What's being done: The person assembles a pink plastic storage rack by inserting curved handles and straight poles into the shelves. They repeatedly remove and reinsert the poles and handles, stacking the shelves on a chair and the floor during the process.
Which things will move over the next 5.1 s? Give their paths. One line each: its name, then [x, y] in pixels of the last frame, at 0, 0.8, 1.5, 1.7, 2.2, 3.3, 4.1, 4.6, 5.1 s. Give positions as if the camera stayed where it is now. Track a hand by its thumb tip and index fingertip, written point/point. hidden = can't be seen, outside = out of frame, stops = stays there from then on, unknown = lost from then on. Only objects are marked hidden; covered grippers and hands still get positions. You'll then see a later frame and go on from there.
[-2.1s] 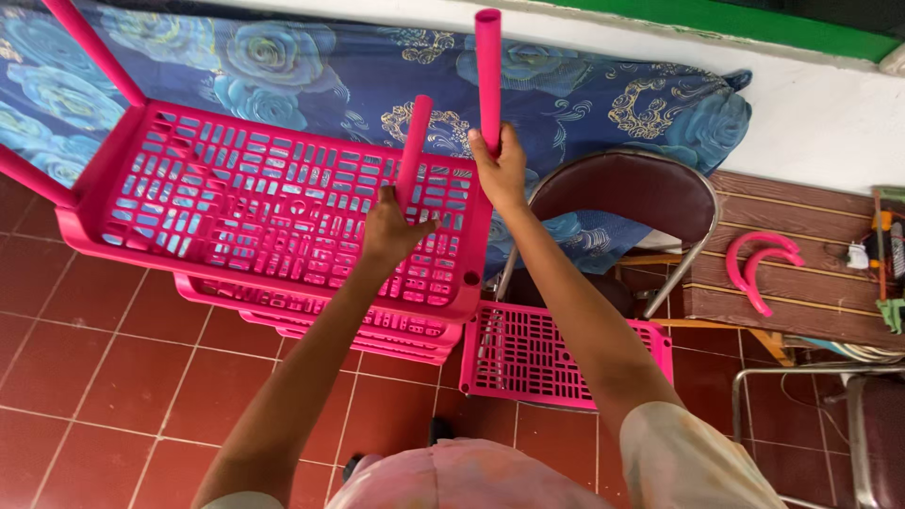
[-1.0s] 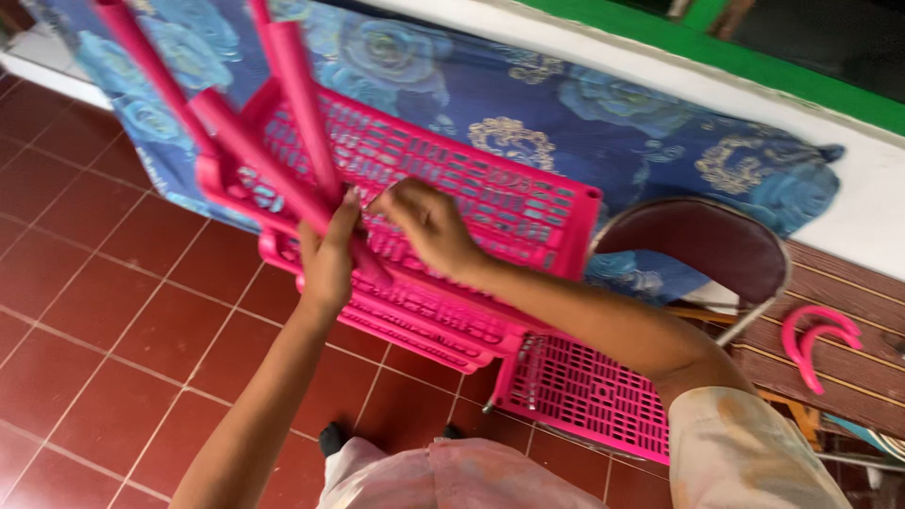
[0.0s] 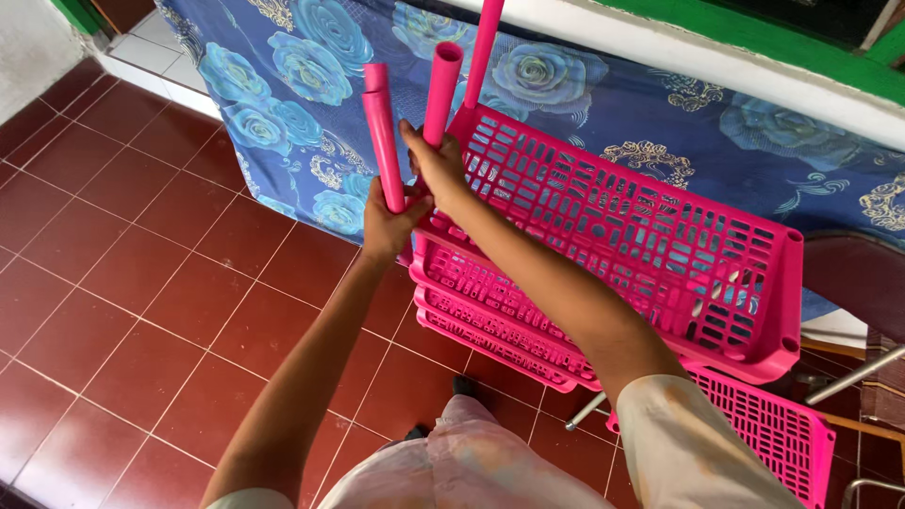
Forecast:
pink straight pole: [382, 134] [394, 139] [448, 105] [442, 116] [436, 115] [548, 205] outside outside outside
pink straight pole: [386, 158] [395, 164] [441, 122] [434, 131] [427, 129] hidden hidden hidden hidden
pink straight pole: [438, 110] [447, 104] [514, 52] [511, 57] [502, 61] hidden hidden hidden hidden
left hand: [430, 199]/[405, 185] [433, 195]/[406, 180] [454, 161]/[429, 149] [450, 168]/[431, 156] [448, 167]/[431, 161] [580, 265]/[585, 215] outside outside outside
right hand: [406, 125]/[417, 152] [408, 132]/[416, 150] [467, 86]/[475, 86] [468, 91]/[474, 93] [465, 91]/[462, 79] [611, 183]/[573, 161] outside outside outside

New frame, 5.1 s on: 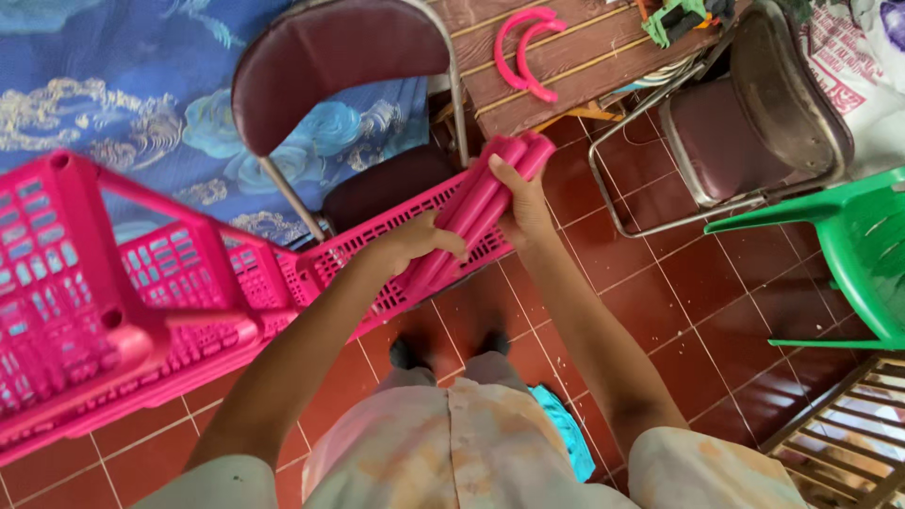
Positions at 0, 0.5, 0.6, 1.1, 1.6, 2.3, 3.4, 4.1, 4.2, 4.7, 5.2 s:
pink straight pole: [455, 215] [499, 188] [524, 179] [599, 72] [617, 46] [594, 30] [582, 39] outside stops
left hand: [463, 257]/[470, 238] [522, 203]/[522, 195] [550, 184]/[546, 171] [529, 94]/[556, 109] [511, 100]/[528, 106] [519, 102]/[528, 104] [534, 98]/[539, 101] [523, 64]/[526, 69] [506, 62]/[509, 65] [371, 144]/[377, 135] [245, 265]/[251, 246]
right hand: [498, 161]/[534, 135] [546, 180]/[490, 143] [559, 160]/[520, 130] [626, 92]/[623, 49] [619, 57]/[638, 27] [599, 47]/[614, 5] [603, 59]/[603, 3] [555, 28]/outside [542, 39]/outside [418, 143]/[370, 82] [277, 226]/[202, 184]

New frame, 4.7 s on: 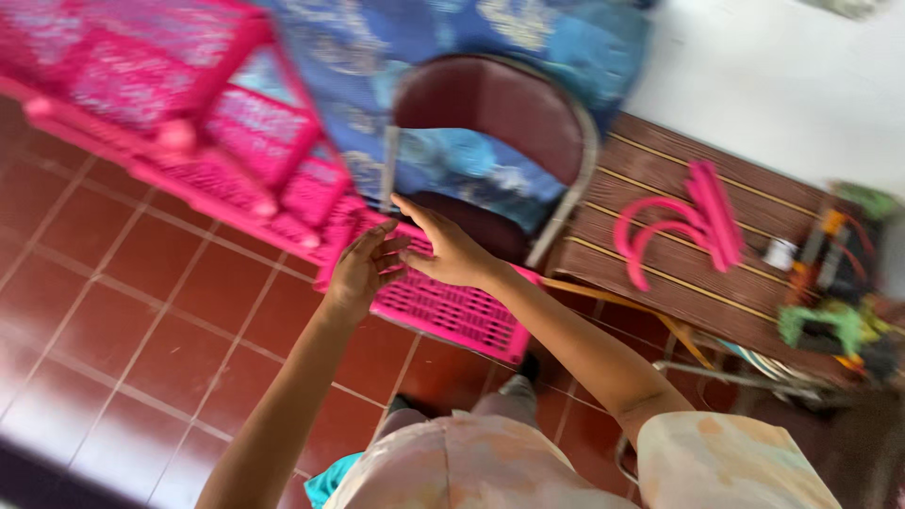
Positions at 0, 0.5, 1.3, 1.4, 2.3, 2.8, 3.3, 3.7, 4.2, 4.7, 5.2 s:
pink perforated shelf: [113, 57] [113, 57] [113, 57] [113, 57] [113, 57] [113, 57] [113, 57] [113, 57] [113, 57] [135, 75] [149, 85]
left hand: [376, 229]/[395, 222] [223, 245]/[247, 231] [226, 164]/[214, 110] [231, 153]/[213, 104] [204, 147]/[202, 96] [189, 157]/[183, 96] [146, 95]/[157, 84] [101, 72]/[107, 64] outside outside outside
right hand: [403, 256]/[396, 194] [265, 236]/[237, 175] [213, 116]/[243, 82] [227, 126]/[249, 98] [255, 150]/[249, 119] [234, 57]/[247, 45] [228, 63]/[271, 42] [193, 51]/outside outside outside outside

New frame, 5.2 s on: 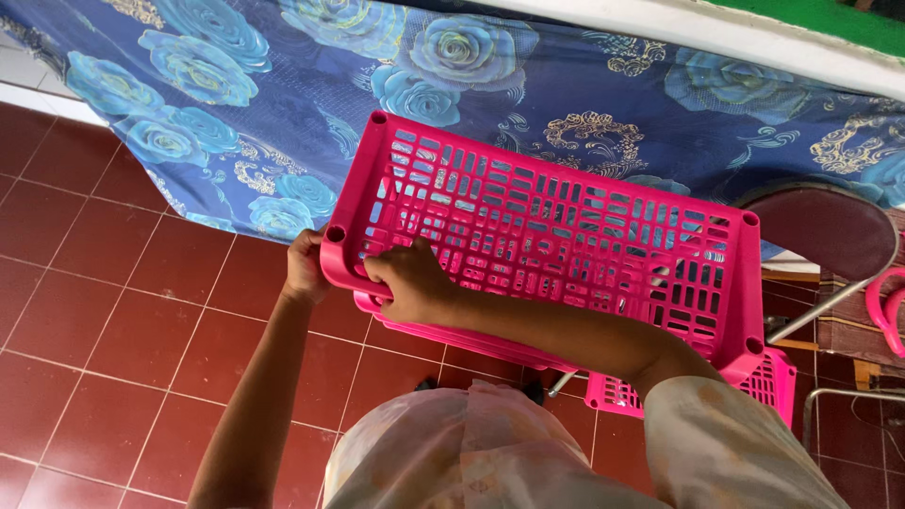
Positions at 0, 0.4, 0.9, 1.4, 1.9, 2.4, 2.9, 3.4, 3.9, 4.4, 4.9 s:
pink perforated shelf: [544, 243] [551, 248] [552, 254] [546, 258] [538, 250] [572, 257] [828, 341] outside outside [888, 443] [857, 403]
left hand: [320, 231]/[344, 219] [324, 232]/[346, 227] [302, 182]/[367, 203] [365, 222]/[381, 194] [350, 216]/[368, 180] [356, 205]/[369, 194] [700, 300]/[665, 248] [897, 380]/[854, 337] [879, 431]/[843, 397] [753, 405]/[736, 384] [743, 388]/[719, 364]
right hand: [375, 301]/[380, 286] [358, 293]/[318, 254] [364, 303]/[316, 279] [544, 248]/[554, 199] [735, 263]/[744, 247] [811, 290]/[809, 251] outside outside outside outside outside

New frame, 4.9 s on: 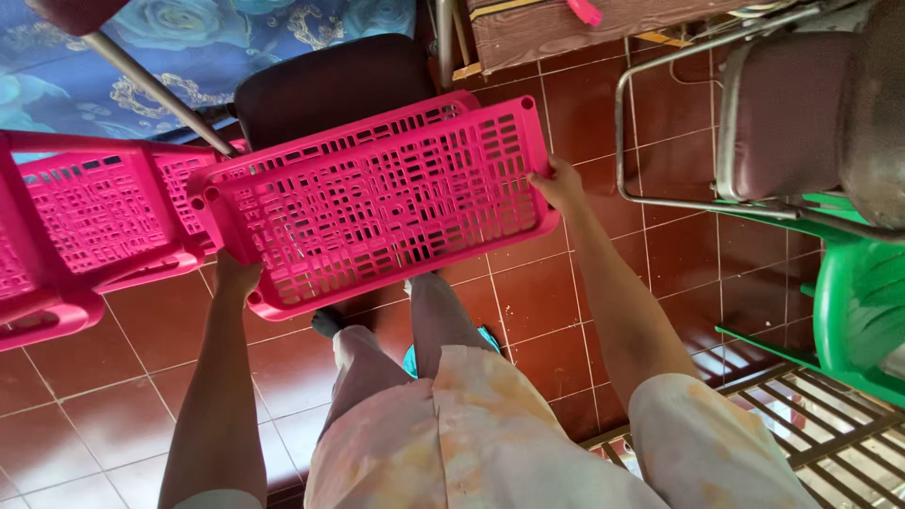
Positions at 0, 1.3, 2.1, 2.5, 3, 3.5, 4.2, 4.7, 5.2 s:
pink straight pole: outside outside outside outside [24, 347] [50, 346] [9, 392] outside outside
left hand: [263, 264]/[238, 250] [299, 216]/[256, 188] [106, 371]/[34, 330] [145, 371]/[102, 321] [152, 363]/[121, 321] [146, 343]/[125, 314] [153, 345]/[132, 319] [89, 388]/[46, 325] [40, 269]/[30, 267]
right hand: [528, 176]/[537, 159] [458, 175]/[473, 135] outside outside/[12, 314] outside/[36, 335] [25, 339]/[58, 337] outside/[55, 375] outside outside

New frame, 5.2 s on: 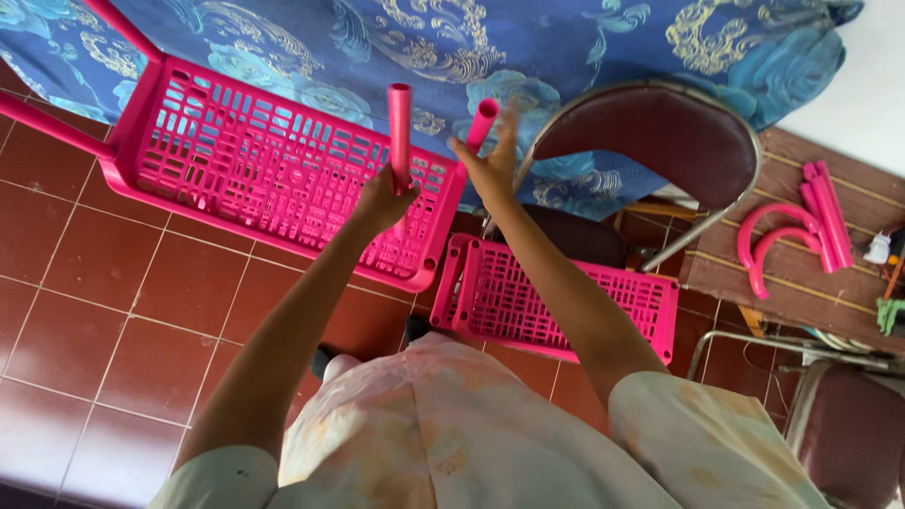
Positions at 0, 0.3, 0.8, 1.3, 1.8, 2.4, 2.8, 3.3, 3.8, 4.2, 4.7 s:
pink straight pole: [400, 156] [409, 146] [405, 158] [396, 151] [311, 132] outside [77, 203] [132, 194] [135, 192] [133, 193] [117, 184]
pink straight pole: [478, 130] [482, 127] [483, 118] [474, 92] [363, 117] outside [63, 194] [108, 186] [120, 180] [123, 185] [110, 173]
pink straight pole: [54, 127] [54, 127] [54, 127] [54, 127] [54, 127] [54, 127] [37, 132] [38, 133] [48, 134] [44, 131] [11, 93]
left hand: [417, 188]/[402, 182] [419, 175]/[404, 166] [415, 187]/[400, 177] [411, 176]/[403, 175] [364, 164]/[346, 152] [63, 229]/[41, 218] [131, 208]/[125, 210] [171, 196]/[162, 195] [176, 198]/[166, 196] [175, 204]/[165, 200] [165, 196]/[151, 192]
right hand: [450, 137]/[504, 100] [451, 125]/[460, 142] [450, 137]/[469, 152] [445, 97]/[460, 111] [352, 99]/[358, 118] [177, 171]/[178, 116] [83, 149]/[107, 142] [93, 150]/[112, 162] [94, 165]/[120, 174] [89, 160]/[113, 165] [60, 119]/[78, 128]

